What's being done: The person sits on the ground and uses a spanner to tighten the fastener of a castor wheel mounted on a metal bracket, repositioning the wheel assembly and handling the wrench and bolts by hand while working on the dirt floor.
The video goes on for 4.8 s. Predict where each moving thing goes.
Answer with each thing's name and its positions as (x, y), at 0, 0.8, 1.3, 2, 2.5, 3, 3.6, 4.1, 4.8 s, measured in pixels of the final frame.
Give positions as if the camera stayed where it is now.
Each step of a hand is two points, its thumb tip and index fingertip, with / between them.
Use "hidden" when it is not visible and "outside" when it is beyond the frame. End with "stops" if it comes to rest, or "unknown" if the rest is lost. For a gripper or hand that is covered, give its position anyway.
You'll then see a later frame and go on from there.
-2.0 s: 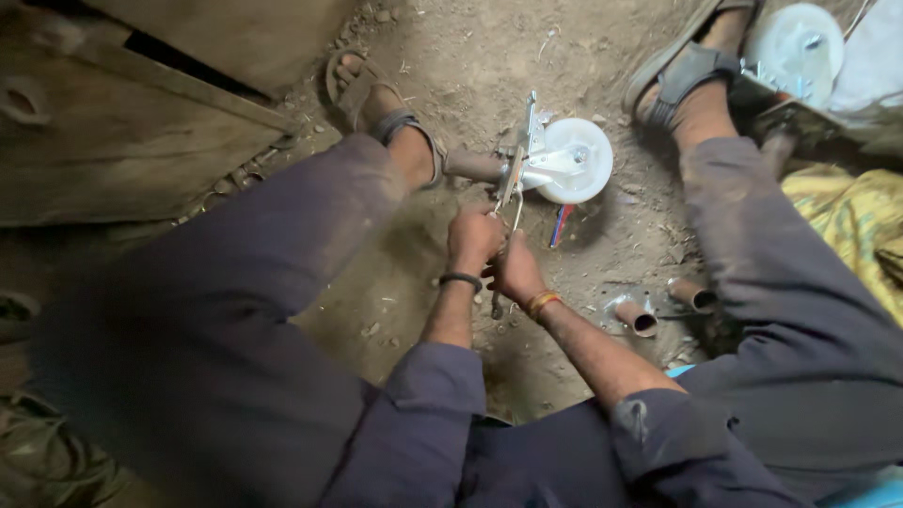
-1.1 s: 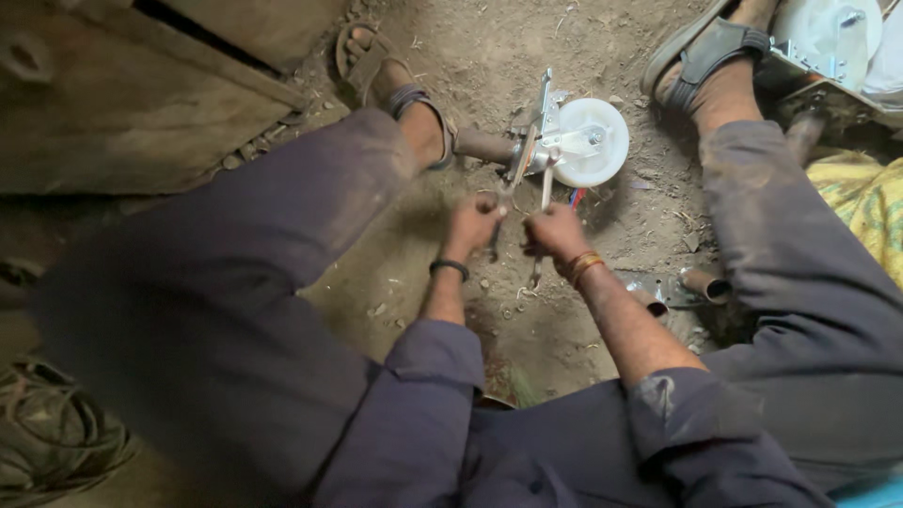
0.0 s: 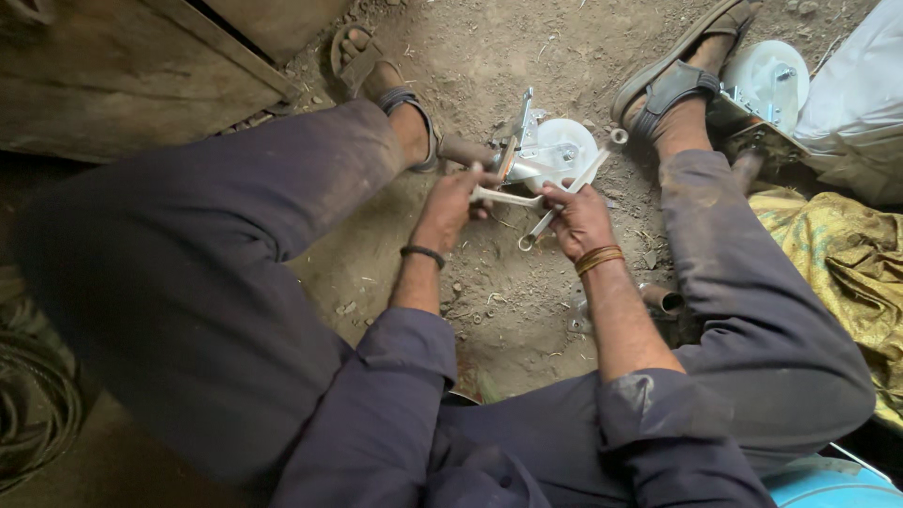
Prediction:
shiny offset ring spanner: (497, 196) (475, 199) (491, 195) (487, 205) (531, 203) (489, 254) (480, 210) (493, 200) (493, 159)
long steel ring spanner: (571, 190) (527, 228) (504, 246) (502, 245) (525, 247) (502, 246) (515, 225) (506, 219) (511, 218)
left hand: (480, 170)/(499, 182) (482, 207)/(470, 211) (492, 209)/(487, 207) (489, 206)/(484, 207) (522, 233)/(523, 236) (497, 213)/(499, 225) (487, 209)/(482, 204) (492, 214)/(484, 206) (505, 152)/(514, 155)
right hand: (548, 191)/(561, 179) (517, 248)/(520, 240) (495, 267)/(503, 245) (493, 253)/(493, 250) (549, 194)/(513, 209) (494, 246)/(489, 261) (510, 241)/(508, 200) (491, 226)/(502, 188) (511, 219)/(508, 200)

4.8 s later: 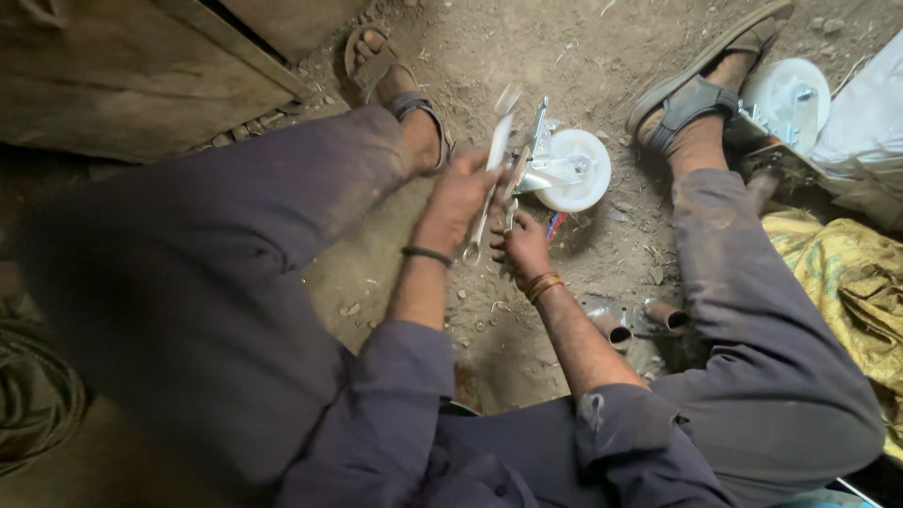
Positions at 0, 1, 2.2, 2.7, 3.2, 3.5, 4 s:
shiny offset ring spanner: (490, 172) (466, 211) (488, 209) (486, 214) (486, 216) (481, 221) (474, 226)
left hand: (502, 166)/(511, 168) (478, 216)/(478, 208) (495, 229)/(477, 199) (485, 240)/(477, 214) (478, 238)/(474, 233) (477, 246)/(473, 248) (464, 246)/(465, 247)
right hand: (507, 231)/(505, 211) (505, 237)/(509, 200) (500, 229)/(508, 196) (505, 217)/(504, 197) (516, 219)/(504, 236) (512, 220)/(503, 248) (505, 226)/(503, 247)

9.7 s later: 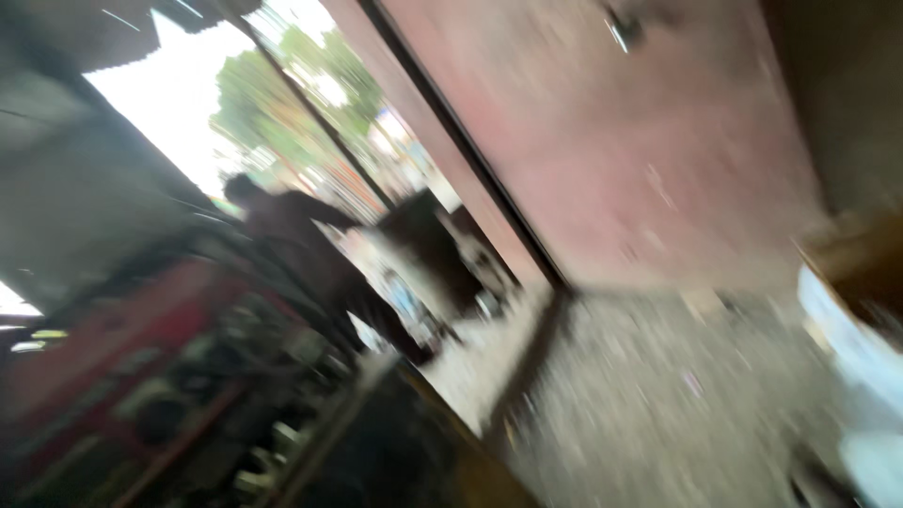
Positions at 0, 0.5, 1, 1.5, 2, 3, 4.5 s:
right hand: (720, 446)/(722, 457) (763, 485)/(767, 497) (776, 507)/outside outside outside outside outside

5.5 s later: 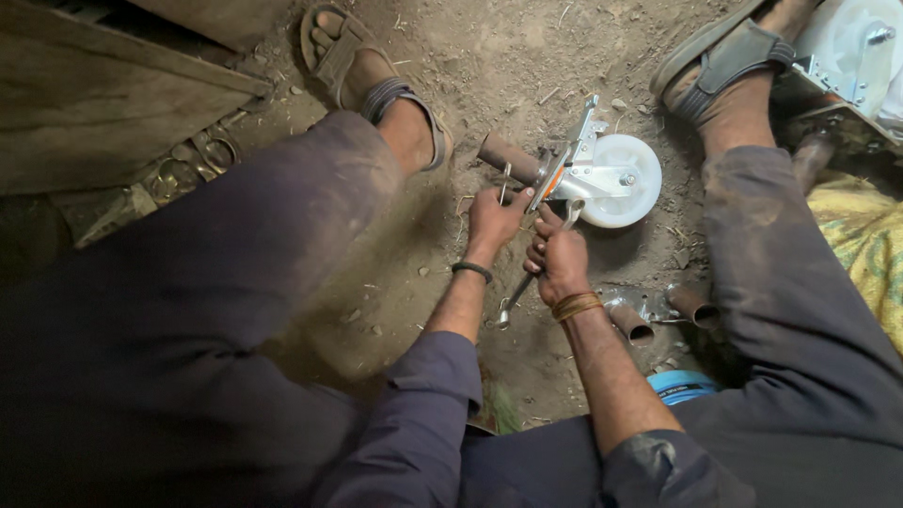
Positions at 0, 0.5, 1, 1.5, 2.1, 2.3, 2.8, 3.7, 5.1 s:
shiny offset ring spanner: (502, 190) (507, 190) (506, 193) (504, 196) (537, 190) (539, 189) (481, 184) (491, 193) (496, 199)
long steel ring spanner: (538, 265) (524, 277) (524, 275) (531, 273) (545, 229) (546, 225) (548, 220) (531, 233) (519, 234)
left hand: (530, 191)/(518, 205) (531, 189)/(520, 202) (533, 193)/(524, 202) (526, 191)/(517, 205) (541, 190)/(549, 185) (548, 208)/(545, 200) (494, 196)/(486, 200) (492, 204)/(490, 206) (490, 221)/(485, 220)
right hand: (540, 222)/(536, 203) (539, 230)/(539, 220) (536, 225)/(531, 220) (546, 220)/(534, 224) (586, 180)/(550, 182) (582, 180)/(554, 174) (540, 234)/(558, 194) (531, 215)/(524, 193) (522, 209)/(512, 205)

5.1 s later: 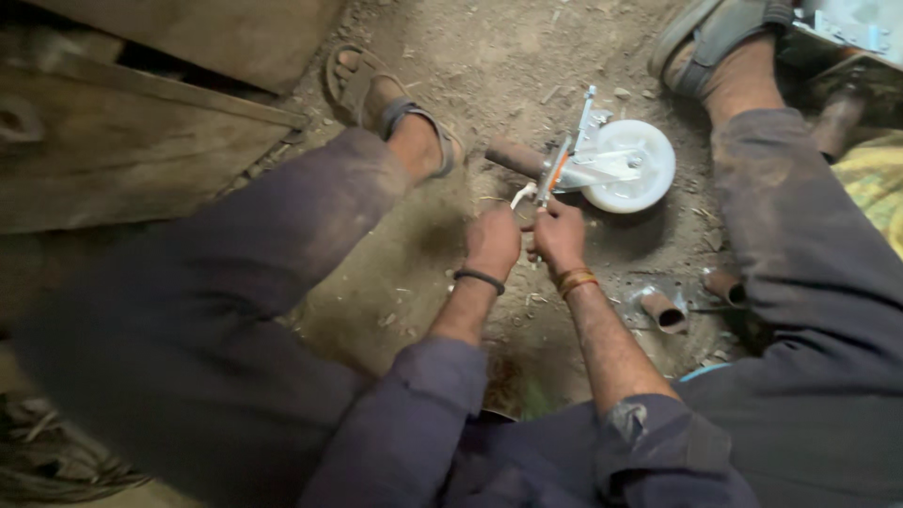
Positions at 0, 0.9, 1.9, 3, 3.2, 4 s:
shiny offset ring spanner: (516, 202) (510, 203) (493, 216) (483, 196) (504, 209) (478, 169)
left hand: (512, 223)/(508, 223) (508, 216)/(502, 227) (500, 225)/(500, 228) (514, 196)/(512, 201) (528, 195)/(530, 201) (509, 171)/(507, 172)

